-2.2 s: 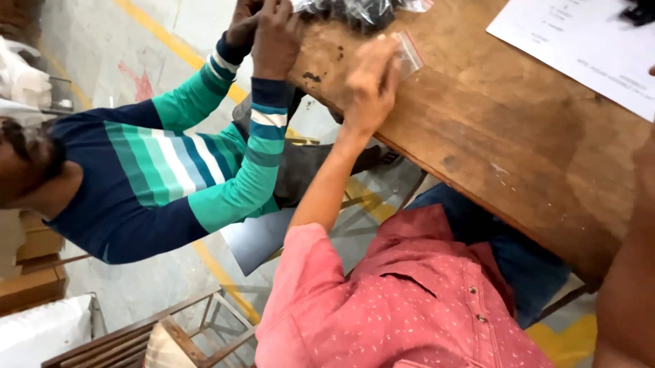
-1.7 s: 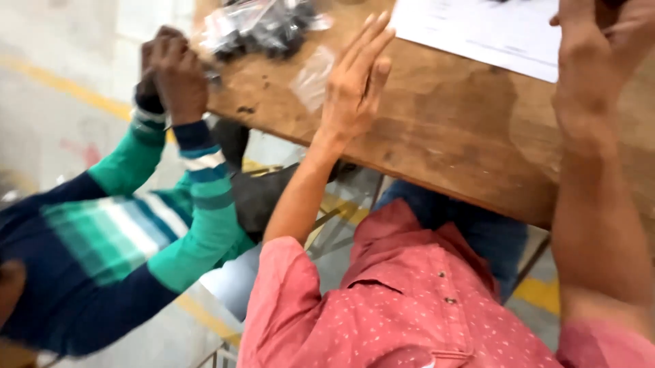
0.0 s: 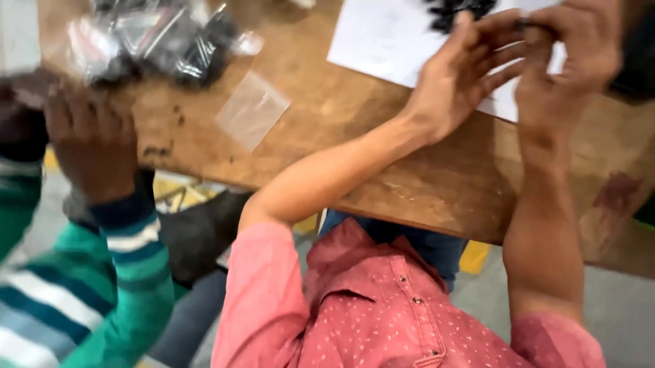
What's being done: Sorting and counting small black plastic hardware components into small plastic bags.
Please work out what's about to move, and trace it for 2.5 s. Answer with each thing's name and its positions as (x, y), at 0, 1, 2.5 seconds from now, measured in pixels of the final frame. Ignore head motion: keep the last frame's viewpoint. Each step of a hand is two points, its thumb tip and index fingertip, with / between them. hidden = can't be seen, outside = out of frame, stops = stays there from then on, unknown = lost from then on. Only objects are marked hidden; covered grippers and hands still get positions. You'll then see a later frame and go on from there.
handful of small black plastic components: hidden (435, 1) (471, 11)
left hand: (462, 15)/(517, 22) outside outside
right hand: (547, 18)/(544, 17) (514, 38)/(513, 26) (544, 12)/outside

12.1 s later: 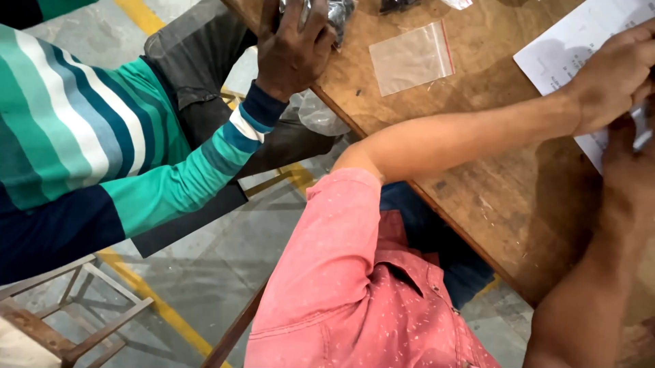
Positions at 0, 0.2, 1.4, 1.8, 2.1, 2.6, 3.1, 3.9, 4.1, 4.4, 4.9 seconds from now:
handful of small black plastic components: hidden hidden hidden (614, 74) (634, 89) (635, 75) (632, 101) (616, 90) (612, 58) (617, 61) (629, 77)

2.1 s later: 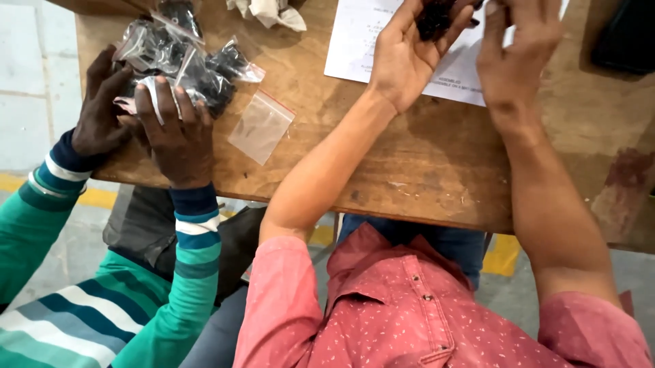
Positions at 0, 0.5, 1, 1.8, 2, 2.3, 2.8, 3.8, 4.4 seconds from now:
handful of small black plastic components: (434, 20) (425, 11) (441, 29) (427, 27) (402, 10) (404, 12) (422, 16) (413, 16) (451, 33)
right hand: (500, 2)/outside (477, 23)/(473, 21) outside (469, 21)/outside (457, 37)/(461, 27) (444, 55)/(443, 46) (488, 13)/(495, 3) (492, 24)/outside (492, 3)/outside

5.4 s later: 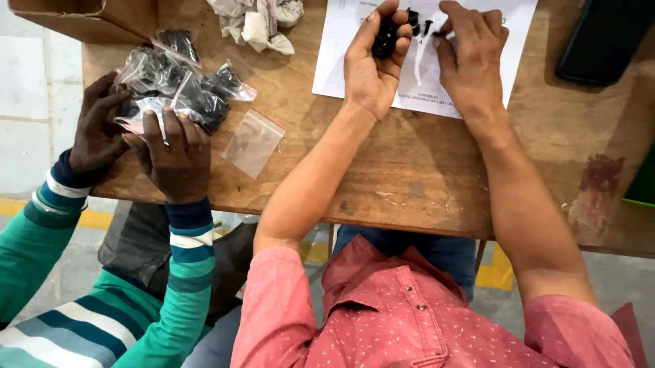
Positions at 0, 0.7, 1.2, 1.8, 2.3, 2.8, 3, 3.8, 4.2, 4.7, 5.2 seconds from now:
handful of small black plastic components: (385, 39) (398, 44) (400, 51) (380, 41) (387, 46) (410, 59) (371, 39) (389, 50) (369, 44) (376, 43) (375, 43)
left hand: (372, 14)/(392, 4) (388, 14)/(414, 17) (390, 19)/(419, 26) (364, 11)/(389, 16) (375, 17)/(398, 22) (399, 20)/(425, 37) (356, 10)/(379, 18) (373, 16)/(405, 23) (351, 14)/(376, 19) (361, 13)/(386, 18) (361, 12)/(385, 20)
right hand: (437, 44)/(443, 6) (446, 38)/(451, 3) (462, 23)/(462, 13) (430, 47)/(422, 29) (430, 44)/(424, 37) (437, 32)/(442, 17) (440, 34)/(438, 15) (427, 14)/(428, 11) (408, 34)/(393, 2) (432, 13)/(427, 4) (432, 23)/(427, 4)

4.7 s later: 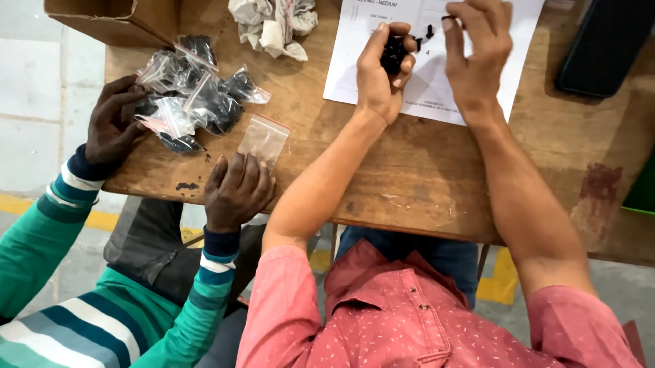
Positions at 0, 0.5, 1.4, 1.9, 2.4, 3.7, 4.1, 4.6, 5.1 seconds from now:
handful of small black plastic components: (393, 54) (393, 54) (383, 48) (400, 58) (391, 56) (361, 49) (373, 50) (356, 45) (357, 41)
left hand: (380, 26)/(404, 32) (380, 25)/(403, 33) (369, 20)/(392, 28) (387, 24)/(415, 35) (377, 24)/(398, 37) (339, 26)/(364, 29) (350, 32)/(375, 24) (334, 26)/(353, 20) (332, 25)/(350, 10)
right hand: (448, 28)/(444, 19) (447, 37)/(444, 19) (422, 48)/(420, 24) (440, 26)/(442, 22) (422, 54)/(413, 30) (412, 66)/(405, 54) (428, 44)/(431, 41) (418, 56)/(415, 32) (394, 56)/(387, 36)

